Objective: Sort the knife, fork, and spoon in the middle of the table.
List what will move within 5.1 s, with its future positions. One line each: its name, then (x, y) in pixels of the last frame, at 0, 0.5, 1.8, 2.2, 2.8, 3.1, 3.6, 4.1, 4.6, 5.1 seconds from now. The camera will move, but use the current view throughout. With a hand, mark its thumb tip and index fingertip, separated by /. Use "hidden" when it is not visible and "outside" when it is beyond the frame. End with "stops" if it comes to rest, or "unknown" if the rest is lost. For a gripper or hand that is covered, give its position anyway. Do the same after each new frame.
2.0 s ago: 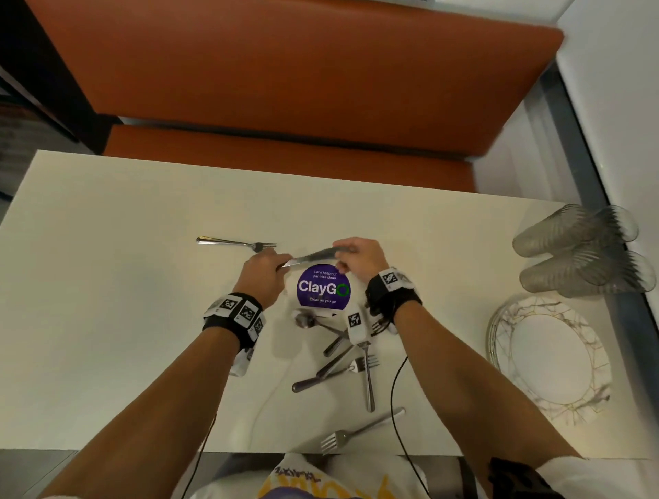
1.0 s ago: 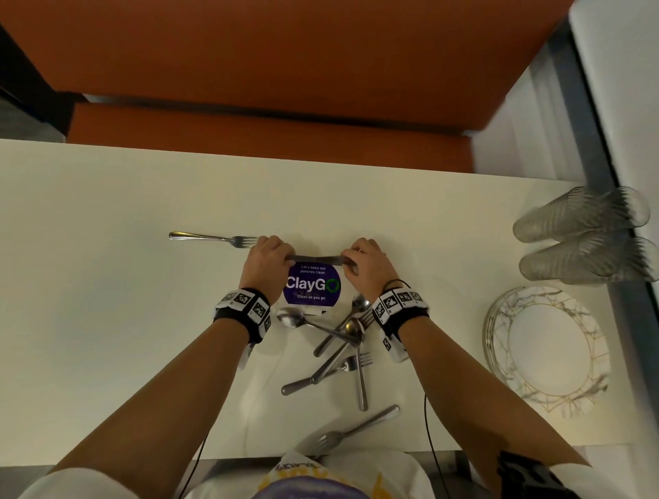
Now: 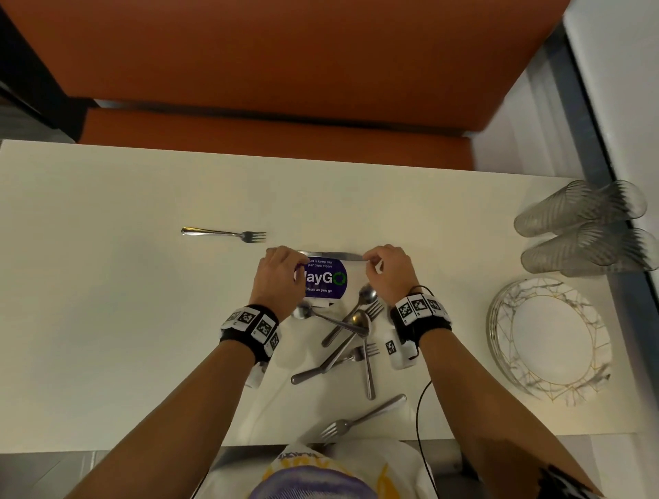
silver table knife: (321, 254) (304, 273) stops
silver spoon: (350, 314) (350, 314) (266, 292) (266, 286) (291, 280) (294, 286) hidden hidden hidden hidden
silver spoon: (328, 319) (328, 319) (316, 315) (316, 299) (302, 282) (302, 291) (307, 288) (317, 280) (330, 251) hidden
silver spoon: (383, 329) (383, 329) (383, 329) (383, 329) (383, 329) (383, 329) (383, 329) (396, 295) (370, 294) (329, 331)
left hand: (299, 271)/(303, 263) (306, 299)/(311, 289) (262, 301)/(280, 303) (263, 296)/(281, 297) (289, 294)/(301, 304) (293, 294)/(307, 303) (300, 301)/(313, 313) (309, 290)/(319, 303) (316, 264)/(326, 278) (310, 288)/(316, 305)
right hand: (370, 264)/(364, 261) (375, 280)/(377, 279) (322, 318)/(326, 310) (328, 303)/(323, 300) (302, 296)/(296, 300) (315, 271)/(324, 249) (328, 262)/(326, 259) (382, 296)/(393, 294) (378, 281)/(373, 281) (331, 284)/(337, 267)

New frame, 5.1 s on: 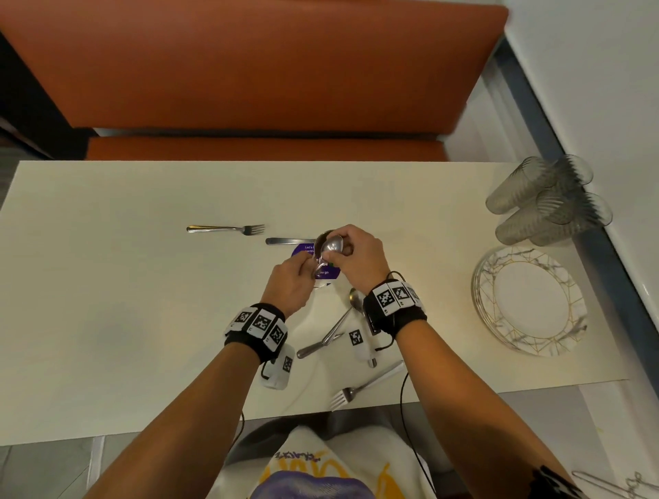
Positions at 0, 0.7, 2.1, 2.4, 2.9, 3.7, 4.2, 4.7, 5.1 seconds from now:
silver spoon: (326, 254) (310, 274) (307, 272) (306, 263) hidden hidden hidden hidden hidden
silver spoon: (362, 325) (362, 325) (366, 258) (317, 274) (309, 269) (325, 260) stops
left hand: (308, 261)/(315, 275) (309, 266)/(322, 283) (300, 286)/(309, 296) (305, 274)/(315, 284) (301, 276)/(313, 286) (306, 267)/(308, 262) (307, 264)/(303, 260) (305, 266)/(300, 256) (314, 278)/(319, 274)
right hand: (327, 254)/(331, 239) (322, 252)/(328, 240) (355, 258)/(361, 255) (332, 253)/(325, 239) (321, 246)/(326, 219) (353, 248)/(348, 251) (347, 252)/(346, 255) (367, 244)/(363, 249) (362, 282)/(370, 280)

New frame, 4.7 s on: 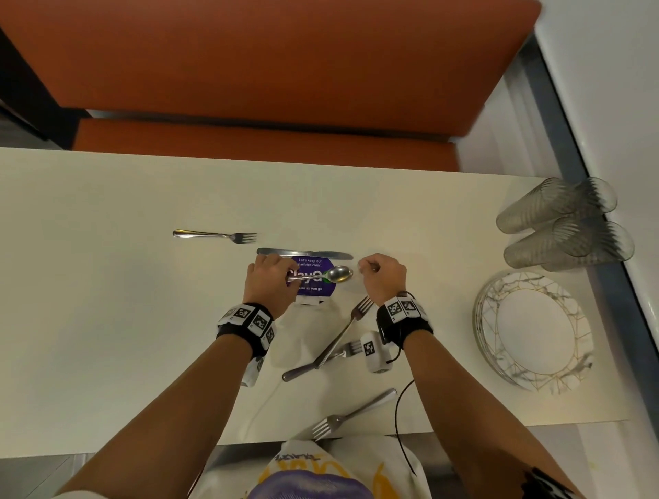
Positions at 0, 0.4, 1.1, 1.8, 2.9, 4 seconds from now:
silver spoon: (315, 276) (314, 291) stops
silver fork: (343, 332) (343, 332) (324, 292) (314, 296) hidden hidden
silver fork: (327, 359) (327, 359) (327, 359) (323, 359) (342, 316) (290, 361)
left hand: (297, 281)/(293, 270) (306, 297)/(311, 293) (315, 304)/(325, 316) (304, 315)/(317, 316) (332, 325)/(342, 338) (289, 380)/(305, 382)
right hand: (365, 262)/(361, 266) (357, 302)/(366, 301) (352, 285)/(353, 283) (362, 343)/(361, 340) (361, 291)/(360, 285) (344, 419)/(345, 407)

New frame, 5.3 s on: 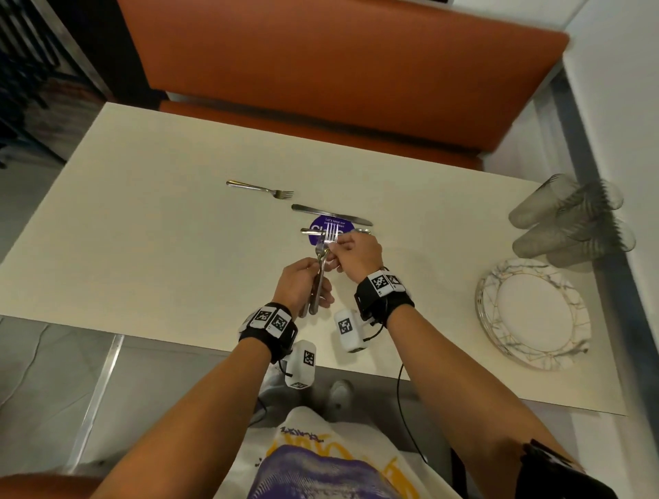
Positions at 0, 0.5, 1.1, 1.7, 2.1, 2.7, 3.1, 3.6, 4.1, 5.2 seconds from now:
silver fork: (322, 266) (300, 242) (252, 207) (223, 181) (256, 170) hidden hidden hidden hidden hidden
silver fork: (259, 188) (259, 188) (259, 188) (260, 188) (266, 205) (320, 213) (324, 225) (331, 249) stops
left hand: (315, 267)/(329, 272) (296, 241)/(312, 248) (247, 222)/(256, 227) (219, 199)/(230, 204) (251, 182)/(263, 189) (302, 222)/(315, 233) (311, 238)/(317, 231) (314, 250)/(318, 245) (315, 249)/(318, 243) (372, 245)/(379, 247)
right hand: (332, 244)/(336, 244) (307, 224)/(319, 227) (288, 190)/(289, 190) (290, 192)/(289, 194) (299, 181)/(295, 181) (336, 200)/(340, 181) (359, 210)/(354, 208) (367, 255)/(361, 250) (368, 252)/(365, 247) (427, 267)/(421, 259)

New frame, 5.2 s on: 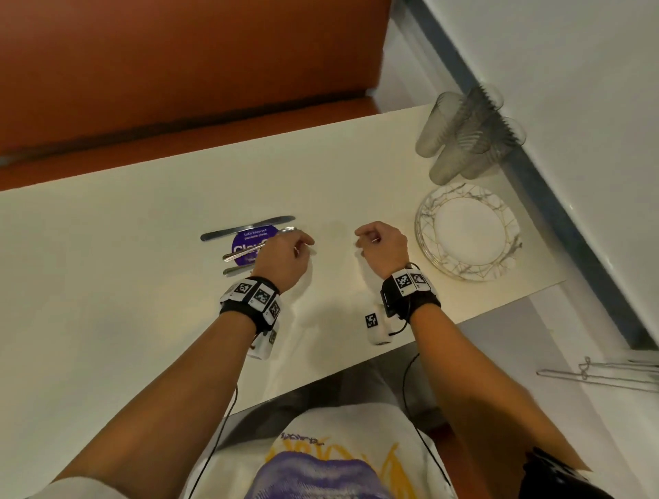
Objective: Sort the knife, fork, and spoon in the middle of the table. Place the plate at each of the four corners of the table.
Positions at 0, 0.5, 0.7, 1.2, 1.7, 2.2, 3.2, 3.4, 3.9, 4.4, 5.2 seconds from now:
white plate with marbled rim: (468, 230) (468, 230) (468, 230) (459, 234) (355, 226) (272, 219) (333, 173) (332, 171) (333, 167) stops
white plate with marbled rim: hidden hidden hidden hidden hidden hidden (196, 223) (208, 222) (230, 220) (272, 217) (380, 272)
left hand: (303, 245)/(311, 244) (418, 222)/(409, 216) (430, 224)/(401, 217) (427, 235)/(412, 227) (301, 213)/(299, 215) (197, 216)/(209, 225) (141, 229)/(136, 233) (158, 227)/(153, 230) (181, 219)/(180, 221) (211, 219)/(204, 233) (164, 305)/(179, 309)
right hand: (364, 241)/(355, 236) (489, 221)/(484, 212) (494, 228)/(502, 209) (481, 224)/(500, 215) (388, 212)/(398, 200) (313, 199)/(328, 184) (371, 178)/(373, 178) (367, 175)/(376, 179) (371, 163)/(382, 153) (309, 179)/(317, 156) (421, 276)/(434, 270)

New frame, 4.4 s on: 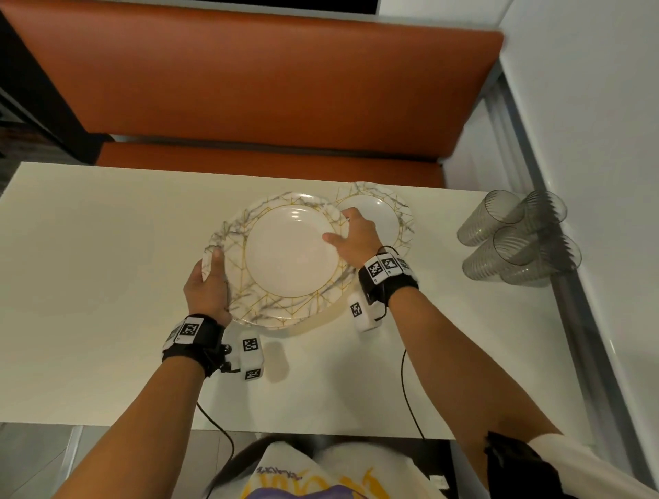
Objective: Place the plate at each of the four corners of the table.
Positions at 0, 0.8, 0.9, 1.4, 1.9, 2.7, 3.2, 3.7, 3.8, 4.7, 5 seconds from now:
white plate with marbled rim: (288, 254) (378, 343) (377, 346) (377, 354) (391, 354) stops
white plate with marbled rim: hidden (219, 308) (216, 312) (227, 315) (203, 320) (196, 213) (189, 213) stops
white plate with marbled rim: hidden hidden hidden hidden hidden (91, 301) (91, 291) (127, 298) (140, 306) (151, 358) (148, 357)
left hand: (219, 246)/(218, 252) (152, 307)/(168, 313) (148, 313)/(163, 321) (162, 309)/(161, 306) (118, 307)/(131, 311) (8, 302)/(45, 315) (9, 295)/(45, 304) (46, 295)/(71, 301) (71, 302)/(81, 308) (87, 351)/(95, 335) (83, 348)/(92, 333)
right hand: (325, 234)/(344, 215) (411, 368)/(430, 367) (405, 374)/(429, 374) (409, 377)/(428, 369) (254, 307)/(270, 294) (241, 215)/(246, 206) (232, 218)/(243, 211) (181, 254)/(187, 246) (193, 275)/(195, 264) (205, 353)/(216, 331) (203, 354)/(213, 333)

